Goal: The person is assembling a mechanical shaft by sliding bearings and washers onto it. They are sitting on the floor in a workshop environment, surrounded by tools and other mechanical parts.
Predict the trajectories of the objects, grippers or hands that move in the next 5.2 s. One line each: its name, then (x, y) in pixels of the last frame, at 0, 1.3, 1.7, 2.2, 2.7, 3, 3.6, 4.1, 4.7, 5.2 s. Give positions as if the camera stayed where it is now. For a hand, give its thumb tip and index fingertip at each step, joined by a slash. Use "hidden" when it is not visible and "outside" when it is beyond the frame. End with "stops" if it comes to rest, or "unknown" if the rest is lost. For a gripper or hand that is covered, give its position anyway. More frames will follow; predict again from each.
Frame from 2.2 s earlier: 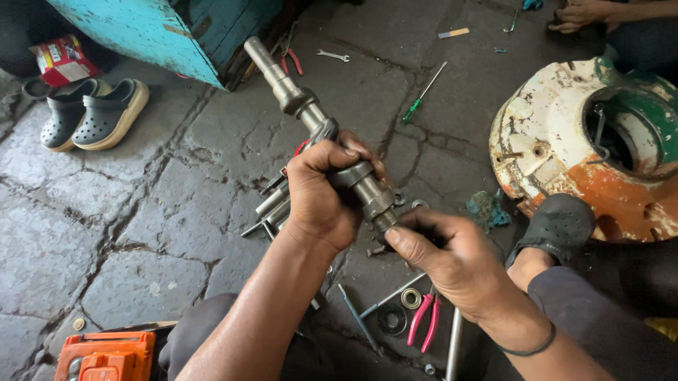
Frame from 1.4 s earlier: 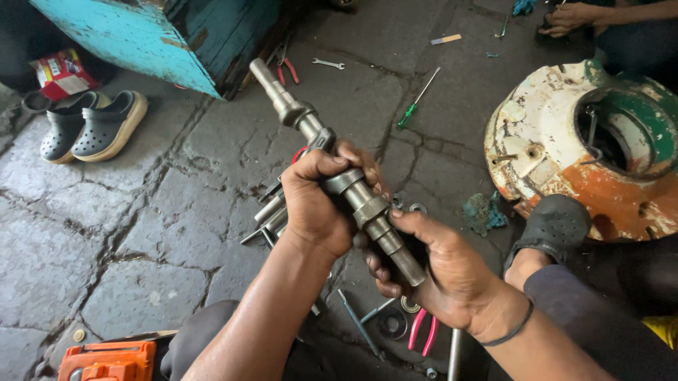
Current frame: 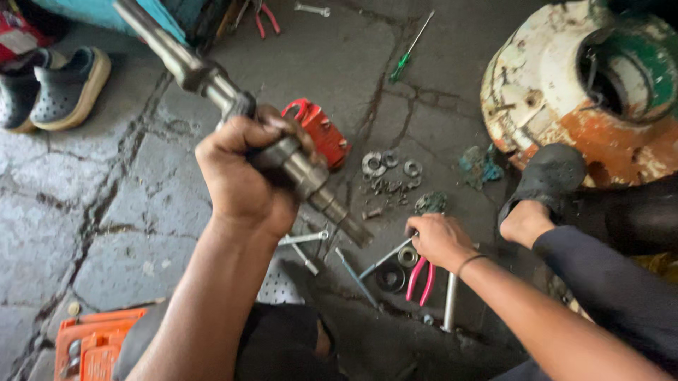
steel camshaft: (249, 125) (284, 114) (318, 121) (330, 121) (317, 124) (312, 127) (336, 125) stops
steel ball bearing: (408, 256) (483, 186) (475, 174) (449, 175) (434, 189) (429, 212) (419, 222) (421, 221) (417, 222) (417, 218)
dark piece of sandpaper: hidden hidden hidden (487, 187) (480, 192) (474, 210) (473, 217) (472, 217) (467, 214) (468, 212)
left hand: (262, 127)/(275, 122) (279, 81)/(298, 84) (281, 78)/(328, 89) (311, 85)/(332, 93) (311, 94)/(332, 98) (330, 102)/(364, 118) (367, 111)/(399, 131) (376, 116)/(404, 132) (375, 117)/(405, 133) (369, 114)/(401, 129)
right hand: (409, 234)/(408, 229) (504, 201)/(477, 172) (484, 165)/(450, 164) (445, 198)/(436, 157) (428, 223)/(423, 156) (424, 252)/(419, 184) (430, 260)/(427, 196) (424, 255)/(426, 196) (435, 246)/(418, 192) (424, 249)/(425, 195)

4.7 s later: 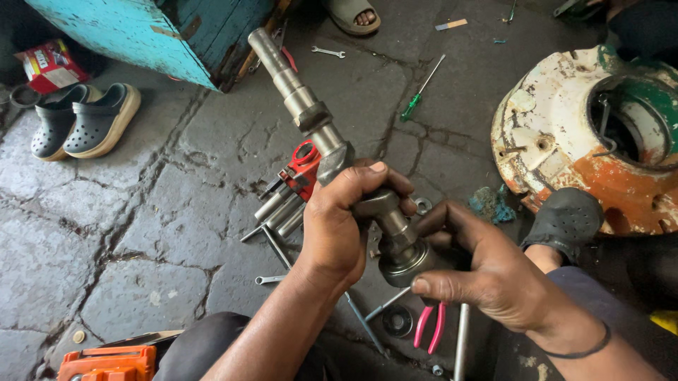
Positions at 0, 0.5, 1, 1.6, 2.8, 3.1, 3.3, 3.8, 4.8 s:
steel camshaft: (344, 175) (340, 175) (337, 174) (313, 171) (307, 210) (301, 212) (308, 204) (327, 199) (351, 179)
steel ball bearing: (406, 261) (406, 258) (403, 256) (454, 239) (413, 297) (400, 306) (392, 295) hidden hidden
dark piece of sandpaper: (453, 257) (454, 256) (452, 252) (496, 254) hidden hidden hidden (463, 206) (414, 228)
left hand: (372, 169)/(398, 183) (367, 166)/(395, 179) (360, 164)/(389, 176) (360, 168)/(365, 171) (289, 163)/(305, 189) (285, 161)/(302, 192) (293, 158)/(307, 186) (308, 152)/(320, 177) (327, 135)/(343, 162)
right hand: (422, 285)/(411, 235) (413, 288)/(417, 238) (415, 274)/(409, 231) (449, 266)/(463, 221) (403, 303)/(422, 287) (394, 306)/(411, 302) (386, 288)/(395, 295) (451, 217)/(449, 196) (407, 239)/(411, 215)

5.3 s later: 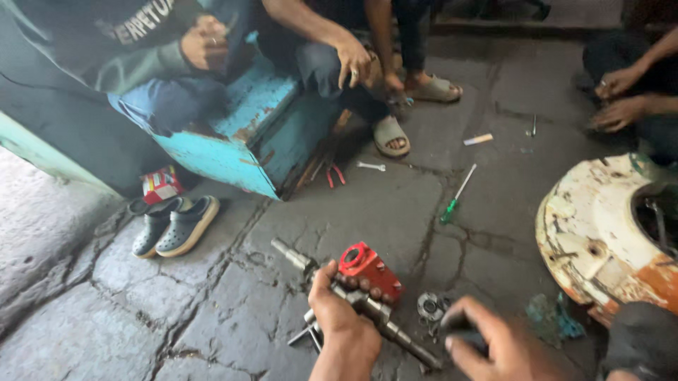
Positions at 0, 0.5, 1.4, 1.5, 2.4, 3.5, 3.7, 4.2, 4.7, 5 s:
steel camshaft: (355, 302) (348, 300) (339, 293) (342, 294) (348, 290) (348, 295) (350, 293) (353, 297) (356, 298) (361, 297)
dark piece of sandpaper: (464, 337) (432, 343) (431, 334) (428, 336) (434, 341) (625, 258) (524, 274) (482, 283) (475, 319) (441, 344)
left hand: (331, 259)/(346, 279) (330, 263)/(338, 283) (334, 260)/(343, 268) (336, 263)/(343, 269) (342, 257)/(348, 267) (342, 263)/(349, 275) (347, 263)/(351, 279) (349, 265)/(352, 280) (354, 262)/(358, 278) (362, 265)/(367, 281)
right hand: (446, 335)/(449, 321) (421, 334)/(421, 333) (418, 331)/(424, 327) (419, 334)/(425, 330) (422, 334)/(426, 330) (642, 237)/(645, 232) (524, 272)/(531, 266) (481, 287)/(488, 279) (458, 316)/(466, 308) (427, 338)/(428, 332)

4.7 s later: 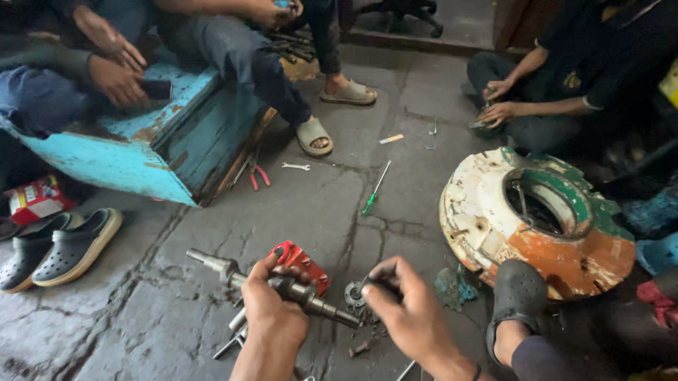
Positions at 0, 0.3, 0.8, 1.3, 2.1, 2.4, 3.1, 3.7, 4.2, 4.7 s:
steel camshaft: (275, 288) (280, 285) (281, 285) (283, 279) (281, 273) (283, 275) (260, 280) (258, 278) (255, 274) (260, 277)
dark piece of sandpaper: (381, 288) (354, 315) (344, 319) (337, 319) (340, 319) (350, 321) (332, 322) (329, 313) (326, 323) (324, 320)
left hand: (272, 253)/(276, 268) (279, 253)/(285, 269) (279, 253)/(283, 272) (279, 248)/(283, 265) (274, 242)/(282, 261) (273, 242)/(279, 261) (249, 247)/(257, 263) (244, 245)/(254, 263) (242, 244)/(251, 264) (246, 242)/(256, 258)
right hand: (368, 288)/(374, 280) (342, 312)/(343, 307) (328, 320)/(338, 304) (323, 320)/(332, 309) (335, 310)/(338, 303) (347, 298)/(342, 307) (320, 327)/(325, 309) (322, 313)/(329, 310) (315, 303)/(321, 304) (311, 319)/(319, 308)

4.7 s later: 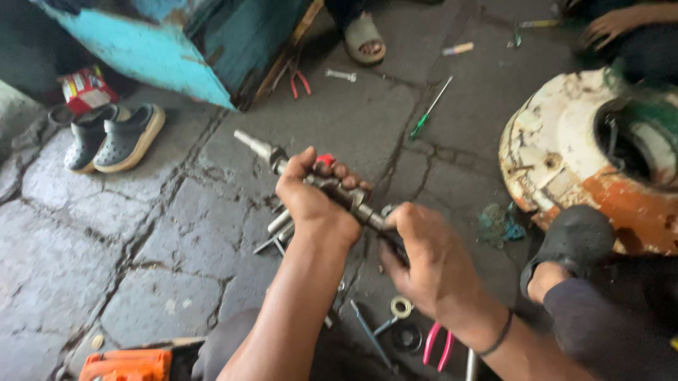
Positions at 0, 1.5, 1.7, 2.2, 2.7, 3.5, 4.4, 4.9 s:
steel camshaft: (323, 190) (328, 186) (325, 183) (326, 184) (324, 186) (319, 182) (310, 171) (322, 189)
dark piece of sandpaper: (395, 243) (408, 252) (414, 242) (407, 250) (403, 243) (416, 240) (389, 230) (396, 229)
left hand: (310, 152)/(320, 170) (311, 147)/(319, 167) (307, 144)/(316, 166) (307, 143)/(316, 165) (307, 144)/(314, 166) (293, 141)/(303, 166) (296, 138)/(307, 164) (303, 155)/(315, 178)
right hand: (379, 241)/(392, 231) (402, 222)/(398, 241) (423, 224)/(399, 239) (393, 222)/(395, 245) (395, 247)/(403, 229) (420, 217)/(397, 235) (372, 226)/(388, 218) (376, 231)/(387, 222)

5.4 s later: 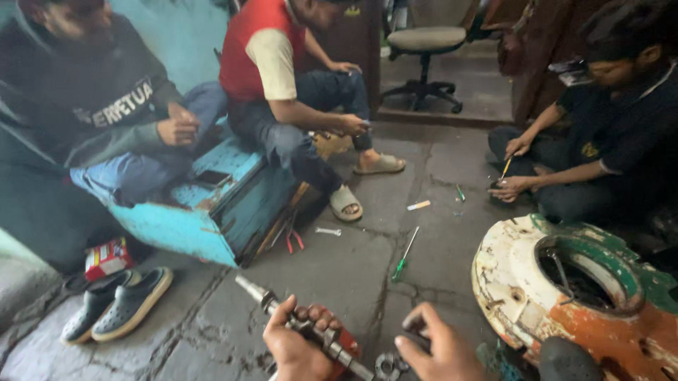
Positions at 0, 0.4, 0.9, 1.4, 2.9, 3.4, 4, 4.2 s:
steel camshaft: (307, 329) (295, 315) (314, 324) (314, 311) (296, 313) (294, 314) (290, 319) (286, 316)
dark piece of sandpaper: (415, 341) (504, 361) (444, 352) (439, 340) (355, 361) (370, 344) (408, 324) (465, 295)
left hand: (290, 297)/(298, 316) (281, 287)/(289, 304) (301, 294)/(308, 312) (308, 293)/(316, 309) (288, 287)/(294, 305) (285, 287)/(291, 305) (281, 289)/(287, 303) (280, 291)/(289, 304)
right hand: (398, 336)/(406, 322) (489, 345)/(480, 349) (432, 363)/(434, 363) (424, 324)/(425, 336) (353, 341)/(354, 349) (368, 321)/(364, 328) (407, 297)/(399, 308) (464, 270)/(456, 286)

